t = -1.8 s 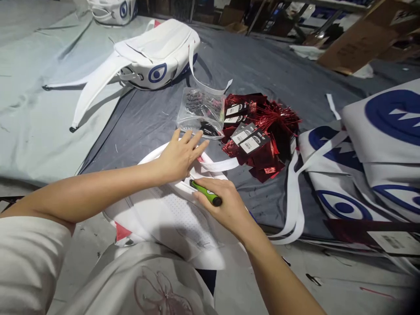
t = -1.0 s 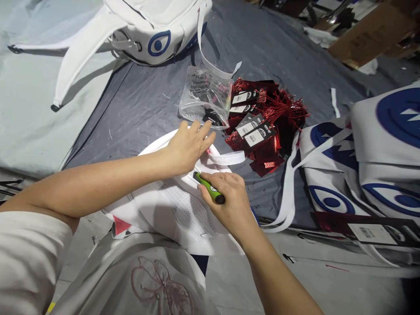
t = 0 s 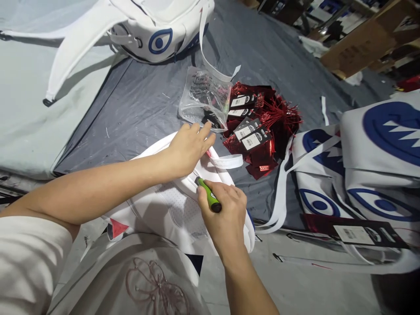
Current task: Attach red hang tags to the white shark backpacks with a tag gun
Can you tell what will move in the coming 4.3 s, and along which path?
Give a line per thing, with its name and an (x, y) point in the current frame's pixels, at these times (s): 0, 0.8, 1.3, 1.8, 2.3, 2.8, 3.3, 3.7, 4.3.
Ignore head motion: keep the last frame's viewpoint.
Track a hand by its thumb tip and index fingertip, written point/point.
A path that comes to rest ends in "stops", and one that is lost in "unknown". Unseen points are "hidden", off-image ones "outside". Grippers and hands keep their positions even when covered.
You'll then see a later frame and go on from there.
green pen-shaped tool: (209, 194) (207, 193) (204, 194) (165, 229) (159, 198) (155, 187) stops
white shark backpack: (182, 206) (182, 204) (183, 208) (183, 235) (180, 221) (176, 217) (168, 214) (166, 215) (165, 214)
left hand: (194, 156)/(212, 135) (194, 156)/(212, 135) (192, 160)/(212, 136) (125, 187)/(155, 130) (130, 173)/(156, 126) (134, 164)/(155, 120) (136, 164)/(158, 122) stops
right hand: (199, 185)/(198, 180) (200, 184)/(198, 179) (199, 189)/(196, 182) (157, 223)/(153, 212) (151, 195)/(149, 186) (145, 182)/(147, 177) (146, 180)/(147, 173) stops

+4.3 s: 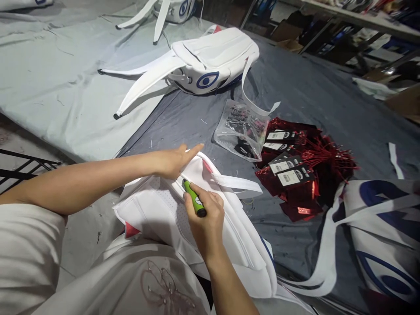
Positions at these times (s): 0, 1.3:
white shark backpack: (196, 227) (199, 206)

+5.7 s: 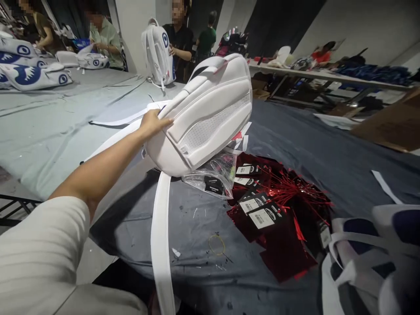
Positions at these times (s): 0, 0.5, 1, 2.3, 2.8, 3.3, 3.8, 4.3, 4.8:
green pen-shaped tool: hidden hidden outside outside outside outside (190, 274) (168, 186) outside
white shark backpack: (203, 118) (133, 210) (142, 209) (120, 236) (129, 248) (127, 242) (130, 235) (134, 229) (134, 217)
left hand: (174, 120)/(167, 117) (81, 217)/(75, 198) outside/(152, 299) (167, 263)/(163, 240) (172, 241)/(166, 205) (159, 257)/(159, 256) (163, 258)/(167, 248) (156, 178)/(158, 161) (177, 264)/(180, 238)

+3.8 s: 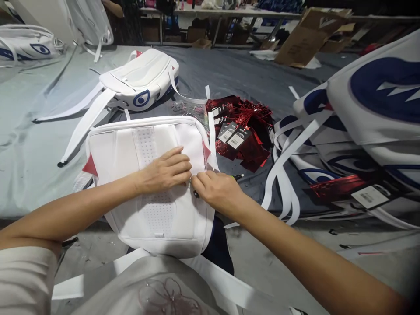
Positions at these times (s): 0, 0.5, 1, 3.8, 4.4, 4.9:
green pen-shaped tool: (209, 186) (168, 134) (226, 198) (232, 251) (194, 242) (201, 202)
white shark backpack: (154, 186) (155, 181) (149, 175) (159, 239) (167, 224) (164, 216)
left hand: (188, 182)/(187, 176) (155, 132)/(149, 121) (197, 188)/(191, 171) (184, 243)/(174, 223) (170, 178)/(180, 151) (171, 180)/(191, 148)
right hand: (197, 181)/(197, 187) (177, 120)/(174, 126) (216, 192)/(217, 185) (198, 224)/(199, 218) (181, 219)/(176, 214) (185, 193)/(187, 187)

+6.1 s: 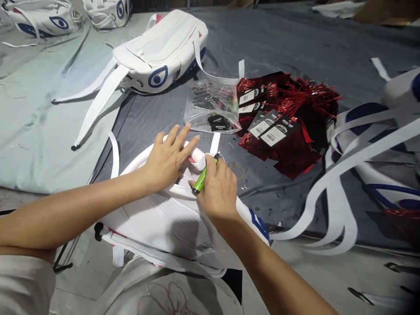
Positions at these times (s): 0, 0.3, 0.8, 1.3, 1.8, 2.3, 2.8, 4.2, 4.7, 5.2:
green pen-shaped tool: (203, 177) (203, 177) (217, 192) (198, 193) (196, 194) (193, 195) (181, 189) (166, 154) (168, 149) (180, 155)
white shark backpack: (176, 214) (175, 216) (169, 212) (167, 210) (167, 215) (166, 216) (180, 219) (170, 210) (174, 212) (175, 204)
left hand: (180, 170)/(198, 137) (186, 170)/(207, 139) (186, 166)/(204, 138) (184, 162)/(202, 138) (181, 164)/(198, 135) (174, 170)/(198, 136) (162, 171)/(181, 127) (161, 161)/(170, 125) stops
right hand: (200, 177)/(205, 158) (203, 176)/(205, 158) (206, 189)/(207, 183) (198, 195)/(187, 190) (197, 194)/(186, 191) (192, 193)/(184, 190) (176, 189)/(173, 182) (169, 162)/(168, 151) (171, 161)/(170, 150) (184, 157)/(177, 152)

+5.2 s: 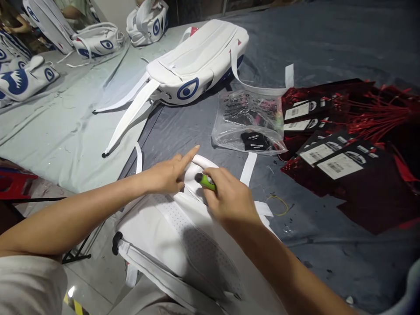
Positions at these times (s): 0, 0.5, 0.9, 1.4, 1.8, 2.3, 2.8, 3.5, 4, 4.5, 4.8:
green pen-shaped tool: (206, 181) (219, 209) (205, 210) (201, 209) (197, 207) (266, 158) (259, 137) outside outside (272, 293) (282, 271)
white shark backpack: (194, 238) (199, 240) (194, 245) (191, 241) (180, 236) (191, 235) (193, 228) (183, 272) (180, 252) (187, 255) (189, 256)
black card with pink figure: hidden hidden hidden hidden hidden hidden hidden (255, 282) (228, 280) (229, 262) (235, 243)
left hand: (182, 183)/(197, 146) (182, 184)/(197, 147) (182, 185)/(198, 146) (182, 184)/(199, 148) (181, 184)/(197, 148) (182, 182)/(193, 149) (182, 180)/(195, 151) (179, 206)/(201, 159) (192, 194)/(230, 165) (191, 190)/(206, 152) (190, 189)/(205, 154)
right hand: (210, 184)/(203, 178) (212, 208)/(209, 197) (197, 205)/(189, 196) (195, 206)/(187, 197) (193, 207)/(187, 200) (267, 163)/(263, 159) (258, 146)/(257, 140) (286, 293)/(263, 292) (256, 305)/(234, 279) (245, 261)/(250, 234) (251, 243)/(248, 240)

